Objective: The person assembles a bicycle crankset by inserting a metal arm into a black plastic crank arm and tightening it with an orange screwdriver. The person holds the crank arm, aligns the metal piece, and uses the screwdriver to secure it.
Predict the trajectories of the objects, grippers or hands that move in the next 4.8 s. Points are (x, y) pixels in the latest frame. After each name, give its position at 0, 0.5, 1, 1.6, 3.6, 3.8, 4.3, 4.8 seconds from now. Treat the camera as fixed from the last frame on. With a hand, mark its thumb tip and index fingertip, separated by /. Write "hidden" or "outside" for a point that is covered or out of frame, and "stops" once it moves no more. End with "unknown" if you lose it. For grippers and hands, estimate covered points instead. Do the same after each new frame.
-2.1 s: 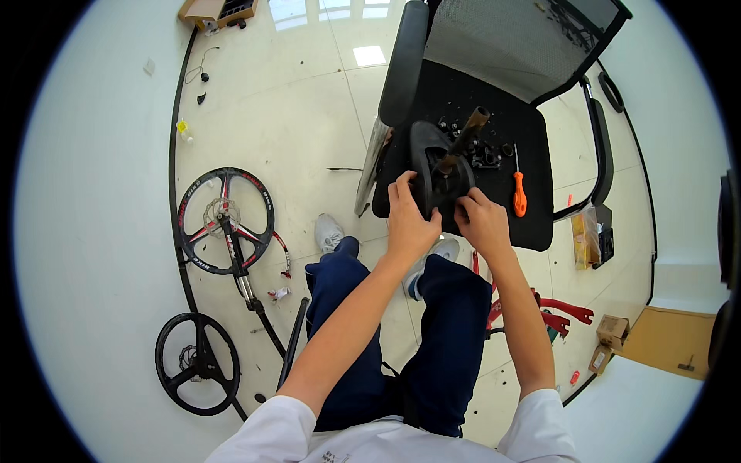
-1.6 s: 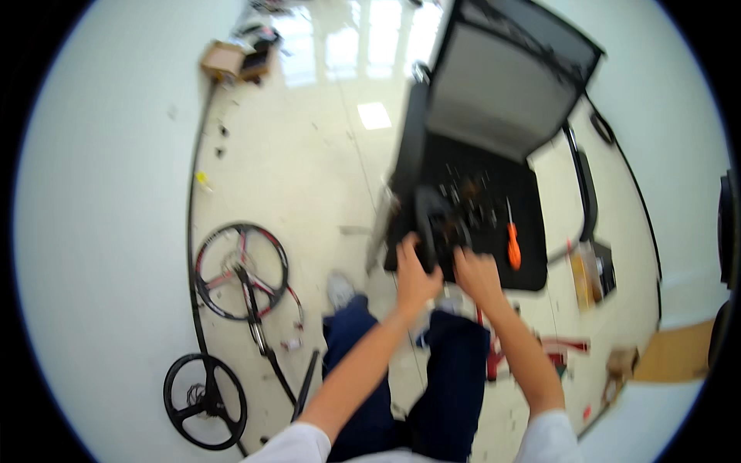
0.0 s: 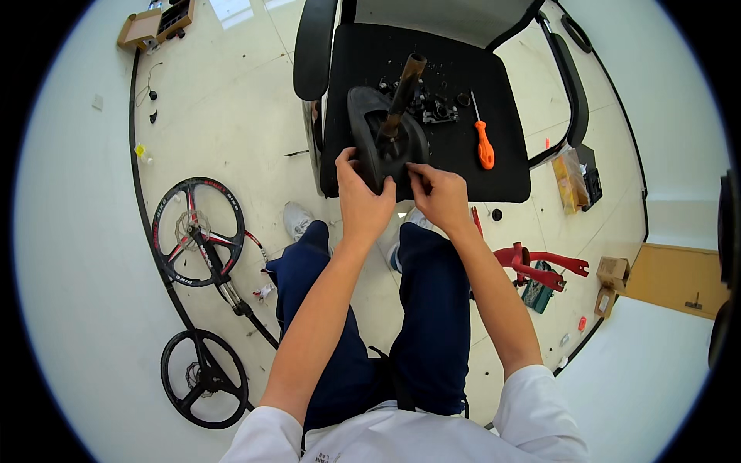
black bicycle saddle with rusty seat post: (388, 132) (390, 131) (390, 133) (389, 134) (389, 151) (387, 148) (387, 144) (386, 153)
right hand: (412, 175)/(411, 167) (411, 172)/(419, 170) (417, 171)/(420, 167) (439, 144)/(444, 146) (380, 105)/(376, 99) (380, 106)/(380, 101) (382, 104)/(383, 100) (387, 117)/(383, 111)

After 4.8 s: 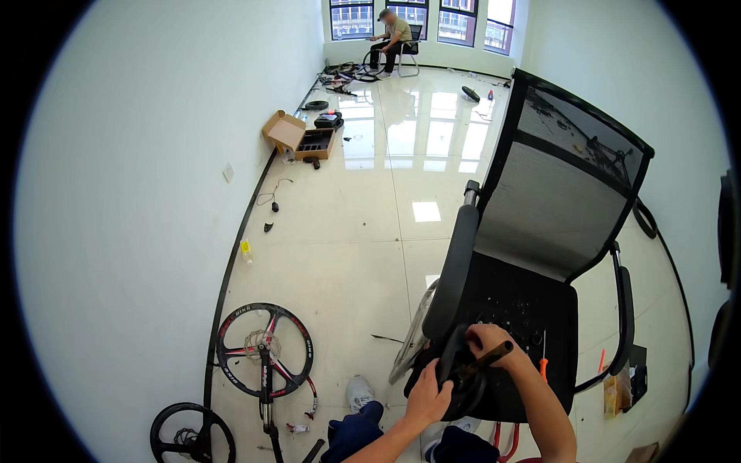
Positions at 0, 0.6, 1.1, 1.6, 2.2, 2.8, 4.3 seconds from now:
orange-handled screwdriver: (543, 366) (543, 366) (543, 366) (543, 366) (543, 366) hidden (488, 404)
right hand: (473, 344)/(471, 338) (470, 343)/(469, 338) (465, 341)/(468, 335) (467, 341)/(471, 337) (467, 342)/(468, 332) (511, 325)/(516, 323) (499, 406)/(502, 396)

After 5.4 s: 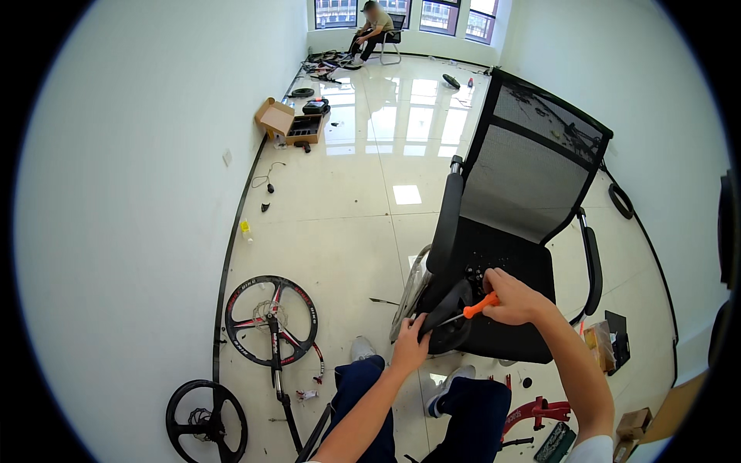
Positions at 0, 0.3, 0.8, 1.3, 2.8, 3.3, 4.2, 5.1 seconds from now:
black bicycle saddle with rusty seat post: (449, 316) (445, 313) (445, 306) (441, 330) outside outside outside outside
orange-handled screwdriver: (476, 308) (483, 299) (485, 291) (495, 320) hidden outside hidden outside
left hand: (429, 331)/(425, 313) (426, 320)/(419, 306) (421, 301)/(416, 292) (425, 319)/(423, 306) outside outside outside outside
right hand: (486, 308)/(489, 291) (501, 287)/(505, 284) (504, 287)/(510, 284) (521, 318)/(527, 315) unknown

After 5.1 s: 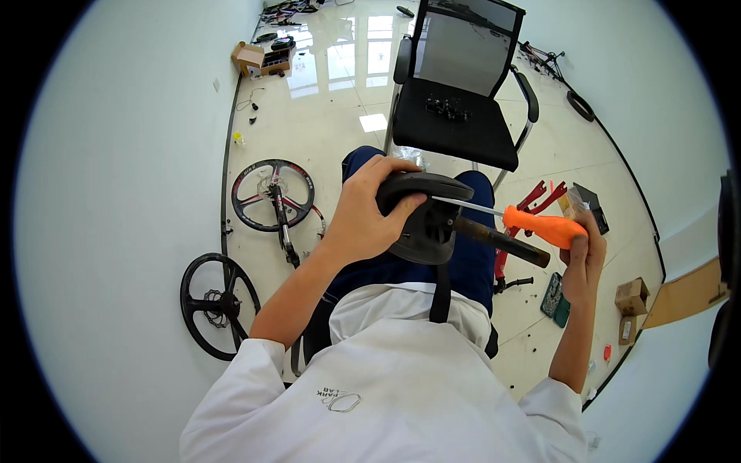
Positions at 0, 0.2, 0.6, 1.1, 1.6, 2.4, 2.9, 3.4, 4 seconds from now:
black bicycle saddle with rusty seat post: (431, 216) (429, 214) (425, 205) (434, 211) (435, 202) (433, 201) (437, 207) stops
orange-handled screwdriver: (529, 222) (523, 222) (515, 230) (521, 220) (536, 253) (542, 256) (541, 263) (547, 262) (538, 272)
left hand: (416, 204)/(415, 174) (416, 204)/(413, 172) (413, 189)/(409, 160) (413, 192)/(410, 166) (411, 185)/(408, 153) (410, 181)/(406, 152) (414, 185)/(409, 156) stops
right hand: (566, 236)/(566, 232) (564, 238)/(562, 226) (549, 242)/(567, 220) (539, 239)/(562, 208) (554, 272)/(575, 240) (562, 278)/(581, 245) (556, 281)/(582, 248) (559, 281)/(591, 251) (553, 288)/(580, 259)

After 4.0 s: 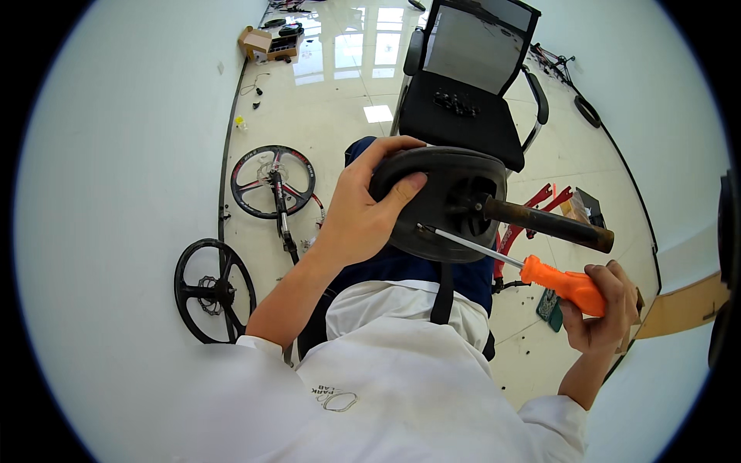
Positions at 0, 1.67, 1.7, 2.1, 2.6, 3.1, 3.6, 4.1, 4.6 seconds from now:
black bicycle saddle with rusty seat post: (449, 204) (457, 213) (460, 214) (476, 226) (467, 224) (454, 196) (433, 202) (435, 202) (435, 196)
orange-handled screwdriver: (548, 278) (548, 276) (547, 278) (553, 281) (601, 310) (474, 216) (445, 213) (451, 208) (448, 203)
left hand: (426, 180)/(421, 149) (440, 198)/(432, 158) (445, 205)/(435, 162) (455, 246)/(451, 183) (454, 242)/(448, 176) (450, 221)/(436, 168) (443, 219)/(435, 184) (435, 211)/(434, 181) (430, 207)/(431, 178)
right hand: (561, 295)/(590, 267) (562, 296)/(588, 268) (561, 298)/(587, 269) (563, 300)/(592, 275) (607, 320)/(639, 297) (469, 234)/(468, 211) (449, 228)/(443, 210) (448, 221)/(447, 204) (448, 216)/(445, 198)

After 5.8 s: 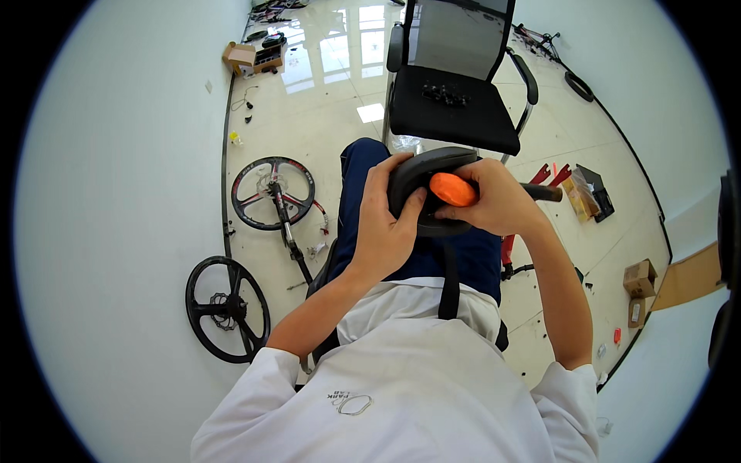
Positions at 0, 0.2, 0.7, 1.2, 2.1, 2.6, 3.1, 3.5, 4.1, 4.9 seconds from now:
black bicycle saddle with rusty seat post: (430, 181) (429, 183) (427, 180) (433, 188) (440, 170) (445, 178) (448, 179) (445, 182) (442, 186) (449, 190)
orange-handled screwdriver: (453, 190) (451, 198) (447, 195) (494, 166) (560, 212) (547, 214) (548, 213) (545, 214) (542, 224) (534, 225)
left hand: (418, 192)/(407, 160) (419, 195)/(409, 161) (416, 191)/(406, 161) (415, 185)/(400, 158) (396, 172)/(381, 145) (406, 176)/(393, 146) (408, 176)/(396, 148) unknown
right hand: (446, 216)/(447, 191) (446, 221)/(442, 197) (441, 217)/(437, 197) (471, 183)/(476, 163) (613, 215)/(600, 196) (600, 221)/(589, 197) (599, 220)/(589, 199) (597, 222)/(586, 198) (588, 219)/(575, 206) (575, 217)/(563, 215)

